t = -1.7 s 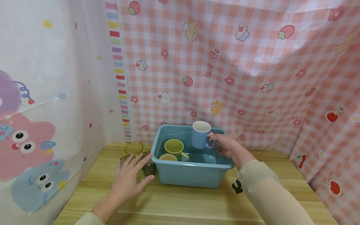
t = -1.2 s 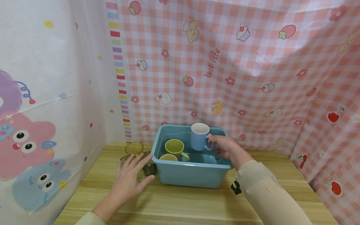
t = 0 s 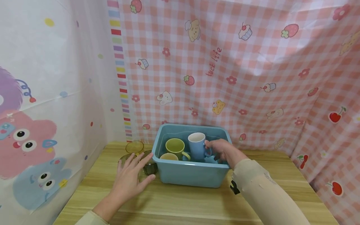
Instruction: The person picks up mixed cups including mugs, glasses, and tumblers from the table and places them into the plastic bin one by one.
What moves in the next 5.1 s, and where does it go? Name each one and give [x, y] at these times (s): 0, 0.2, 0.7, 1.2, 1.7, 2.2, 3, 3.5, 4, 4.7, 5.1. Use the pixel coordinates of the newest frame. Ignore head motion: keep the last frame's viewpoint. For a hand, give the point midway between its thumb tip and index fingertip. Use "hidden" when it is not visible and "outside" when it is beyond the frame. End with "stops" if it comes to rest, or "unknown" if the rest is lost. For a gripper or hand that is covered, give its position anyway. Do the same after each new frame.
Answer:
blue mug with white interior: [197, 146] [197, 148] [197, 152] [197, 153] [198, 154] [197, 153] [194, 152] stops
right hand: [203, 144] [203, 146] [202, 151] [202, 153] [204, 155] [205, 158] [201, 155] [199, 154] [199, 154] [205, 139] [213, 136]

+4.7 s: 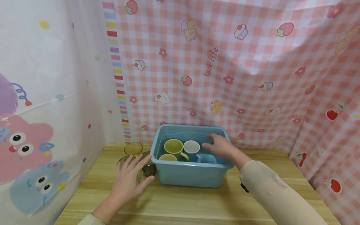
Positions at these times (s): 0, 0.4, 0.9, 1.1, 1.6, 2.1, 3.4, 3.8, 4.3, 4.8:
right hand: [203, 139] [211, 136] [222, 142] [227, 146] [234, 152] [232, 152] [228, 152] stops

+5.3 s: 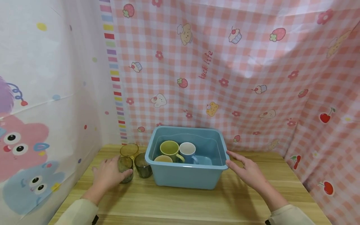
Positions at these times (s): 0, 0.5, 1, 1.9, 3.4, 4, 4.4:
smoky gray glass tumbler: [125, 170] [124, 171] [124, 171] [124, 173] [119, 153] [129, 141] [139, 139]
left hand: [127, 161] [126, 161] [127, 161] [128, 163] [124, 146] [133, 137] [143, 137]

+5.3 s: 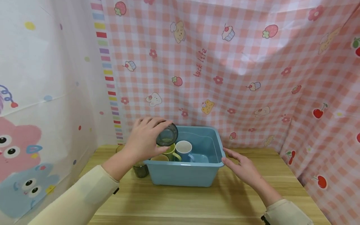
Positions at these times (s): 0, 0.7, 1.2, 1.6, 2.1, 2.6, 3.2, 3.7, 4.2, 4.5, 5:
smoky gray glass tumbler: [166, 134] [192, 138] [199, 143] [202, 147] [202, 151] [203, 154] [203, 157] [202, 159] stops
left hand: [171, 134] [195, 136] [200, 137] [203, 141] [204, 145] [204, 150] [203, 153] [201, 155] [199, 157] stops

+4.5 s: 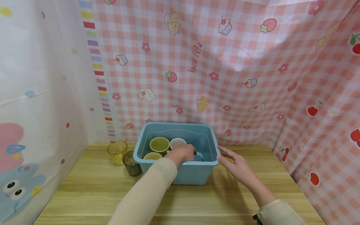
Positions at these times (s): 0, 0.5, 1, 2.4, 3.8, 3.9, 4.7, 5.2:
left hand: [194, 156] [193, 156] [192, 156] [190, 146] [135, 137] [133, 136] [124, 138] [121, 142]

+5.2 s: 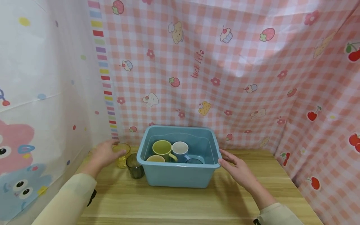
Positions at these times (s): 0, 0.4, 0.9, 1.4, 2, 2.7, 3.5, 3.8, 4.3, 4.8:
yellow transparent glass: [121, 156] [121, 156] [122, 156] [123, 156] [121, 156] [122, 157] [116, 148] [114, 146] [112, 141] [117, 132]
left hand: [125, 144] [126, 144] [127, 146] [127, 148] [126, 149] [126, 149] [120, 144] [117, 142] [116, 139] [121, 131]

